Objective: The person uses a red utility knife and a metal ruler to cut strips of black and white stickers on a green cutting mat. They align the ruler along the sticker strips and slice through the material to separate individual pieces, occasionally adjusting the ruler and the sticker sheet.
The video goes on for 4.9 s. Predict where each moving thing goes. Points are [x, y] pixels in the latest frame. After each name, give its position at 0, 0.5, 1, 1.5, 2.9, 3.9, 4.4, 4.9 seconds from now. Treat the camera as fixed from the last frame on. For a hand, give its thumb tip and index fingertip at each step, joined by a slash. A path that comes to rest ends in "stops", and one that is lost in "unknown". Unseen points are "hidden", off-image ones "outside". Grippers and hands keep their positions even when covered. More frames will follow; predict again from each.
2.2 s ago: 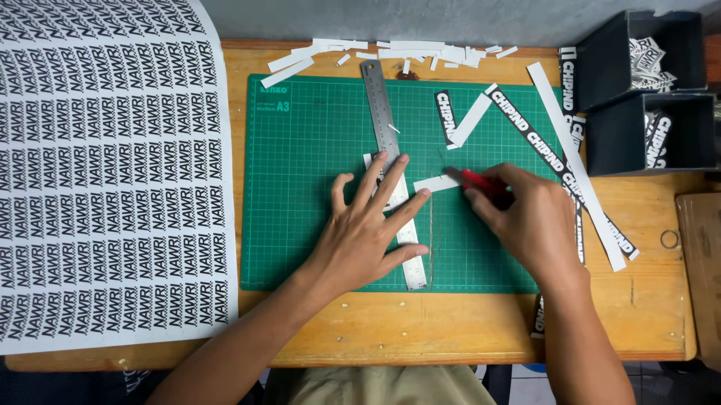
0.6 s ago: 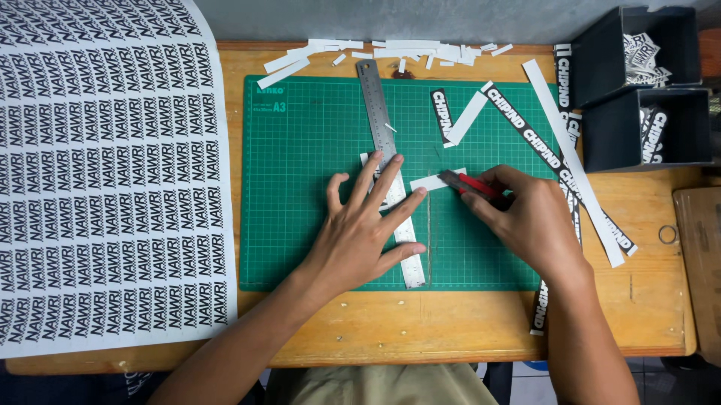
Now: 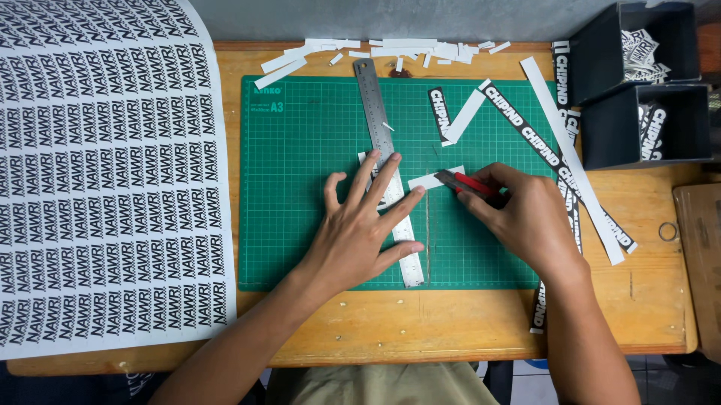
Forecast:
red utility knife: [470, 186] [473, 184] [470, 189] [471, 188] [487, 170] [465, 188] [482, 170] [485, 188]
CHIPIND sticker: [435, 179] [435, 179] [434, 182] [435, 182] [435, 180] [427, 182] [431, 154] [426, 164]
left hand: [423, 244]/[423, 189] [423, 244]/[423, 189] [424, 244]/[421, 193] [424, 245]/[420, 194] [426, 246]/[418, 192] [432, 252]/[430, 203] [422, 225]/[411, 169] [415, 235]/[431, 184]
right hand: [461, 195]/[475, 192] [463, 192]/[483, 189] [462, 198]/[478, 195] [464, 195]/[480, 193] [477, 180]/[498, 179] [460, 203]/[465, 185] [473, 177]/[481, 162] [440, 195]/[444, 180]

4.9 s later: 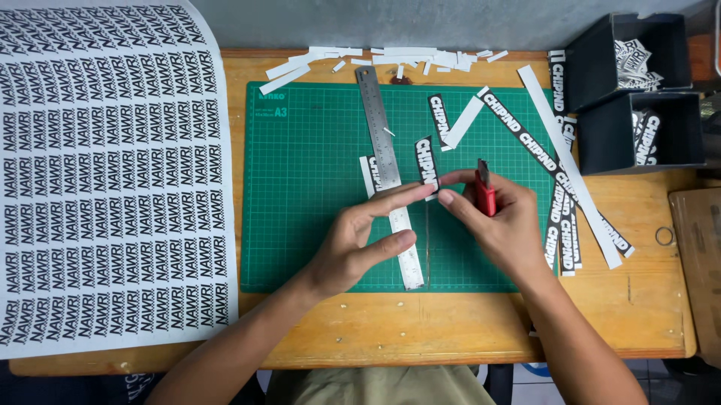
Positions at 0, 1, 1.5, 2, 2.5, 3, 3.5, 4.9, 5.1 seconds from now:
red utility knife: [484, 191] [497, 172] [433, 202] [443, 190] [443, 189] [439, 199] [432, 211] [445, 203] [456, 189]
CHIPIND sticker: [427, 168] [458, 122] stops
left hand: [416, 235]/[431, 187] [377, 195]/[382, 171] [398, 197]/[398, 196] [375, 194]/[377, 152] [393, 196]/[399, 171] [402, 216]/[391, 178] [399, 222]/[384, 182] [409, 222]/[387, 172] [410, 222]/[386, 172]
right hand: [440, 198]/[444, 184] [471, 174]/[482, 170] [433, 209]/[425, 181] [438, 201]/[438, 174] [435, 204]/[440, 174] [430, 212]/[432, 180] [428, 228]/[421, 186] [433, 215]/[429, 180] [447, 205]/[449, 168]

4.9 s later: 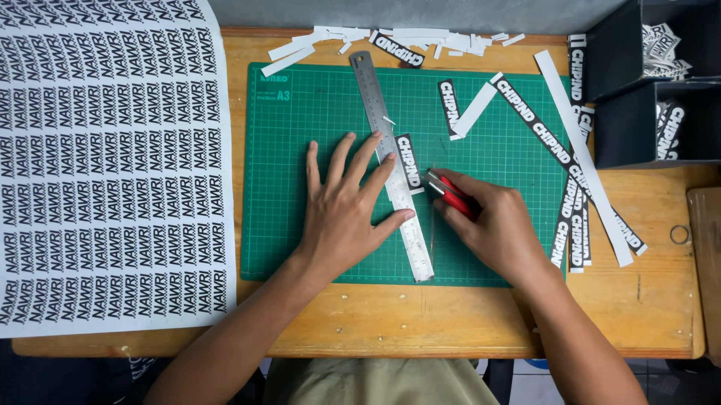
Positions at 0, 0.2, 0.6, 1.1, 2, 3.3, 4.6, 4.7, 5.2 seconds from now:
red utility knife: [452, 195] [463, 181] [458, 182] [457, 183] [457, 183] [456, 183] [407, 170] [407, 170] [410, 189]
left hand: [413, 213]/[392, 161] [414, 213]/[391, 161] [414, 213]/[393, 161] [413, 213]/[393, 160] [414, 216]/[394, 158] [420, 217]/[395, 164] [405, 224]/[394, 171] stops
right hand: [439, 208]/[435, 170] [453, 197]/[457, 158] [453, 199]/[456, 159] [454, 200]/[456, 159] [453, 200]/[457, 159] [452, 200]/[458, 158] [420, 187]/[410, 138] [422, 188]/[407, 138] [426, 219]/[413, 163]

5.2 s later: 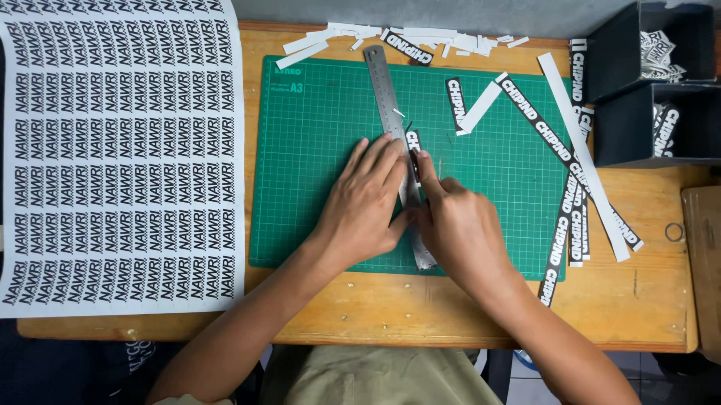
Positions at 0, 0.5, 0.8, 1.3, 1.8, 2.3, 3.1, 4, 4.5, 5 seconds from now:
red utility knife: [418, 180] [434, 214] [482, 141] [457, 145] stops
left hand: [412, 219]/[404, 166] [422, 213]/[407, 157] [420, 212]/[411, 141] [412, 216]/[401, 144] [406, 219]/[391, 143] stops
right hand: [432, 210]/[422, 155] [444, 245]/[437, 193] [477, 166]/[481, 121] [457, 171]/[464, 129] stops

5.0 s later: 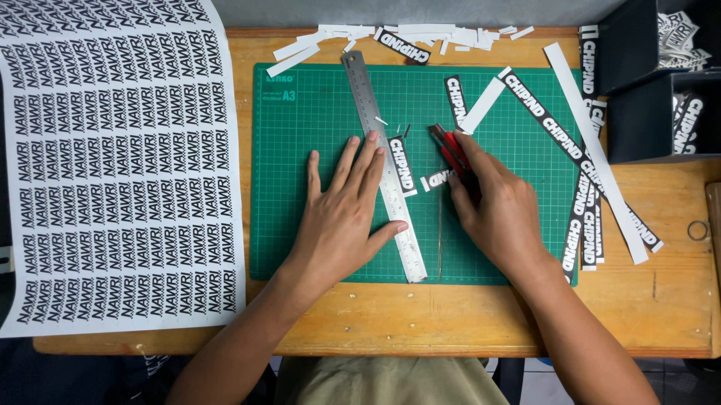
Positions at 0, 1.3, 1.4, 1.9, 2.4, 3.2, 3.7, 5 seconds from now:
red utility knife: [452, 151] [394, 171] [396, 182] [412, 226] [480, 146] [461, 164] [451, 175] [441, 188]
metal ruler: [384, 166] [382, 170] [381, 170] [379, 170] [382, 171] [383, 169] [382, 168] [360, 174]
CHIPIND sticker: [402, 165] [402, 165] [402, 165] [402, 165] [402, 165] [441, 178] [428, 191] [423, 201]
left hand: [409, 224]/[383, 149] [393, 231]/[383, 173] [395, 231]/[383, 176] [404, 224]/[384, 166] [406, 226]/[383, 165] [425, 237]/[423, 179] [424, 215]/[413, 173] [395, 227]/[369, 152]
right hand: [453, 179]/[459, 134] [412, 202]/[396, 146] [414, 212]/[399, 156] [427, 257]/[418, 206] [483, 177]/[482, 131] [457, 184]/[466, 158] [436, 209]/[444, 172] [441, 210]/[441, 177]

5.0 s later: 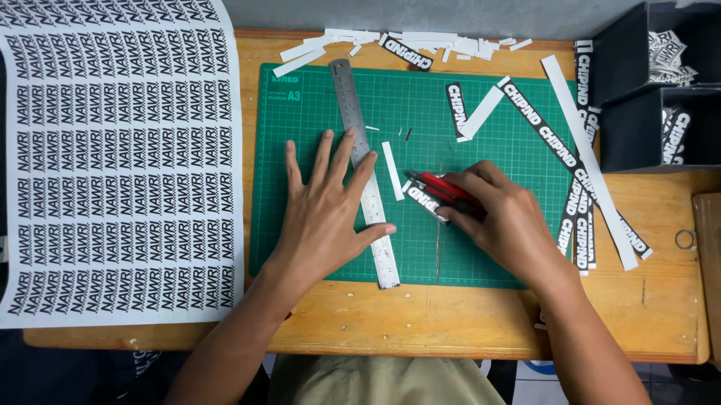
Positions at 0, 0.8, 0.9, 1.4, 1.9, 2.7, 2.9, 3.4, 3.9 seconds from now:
red utility knife: [444, 190] [458, 106] [426, 126] [438, 118] [445, 157] [479, 139] [454, 159] [460, 151] [454, 147]
CHIPIND sticker: [444, 182] [444, 182] [444, 182] [444, 182] [444, 182] [448, 156] [443, 162] [441, 155] [440, 156]
CHIPIND sticker: [426, 201] [429, 202] [429, 202] [429, 202] [428, 202] [404, 170] [400, 166] [400, 179] [410, 183]
CHIPIND sticker: [456, 109] [469, 96] [465, 104] stops
left hand: [397, 227]/[374, 152] [392, 220]/[363, 149] [389, 220]/[362, 149] [390, 220]/[361, 149] [393, 222]/[369, 151] [403, 209]/[393, 171] [406, 211]/[410, 168] [412, 212]/[401, 193] [377, 195]/[426, 160]
right hand: [442, 211]/[444, 179] [460, 114]/[462, 107] [425, 133]/[427, 125] [446, 124]/[454, 118] [432, 206]/[456, 157] [469, 166]/[484, 143] [449, 176]/[457, 154] [454, 170]/[463, 148] [453, 165]/[456, 151]

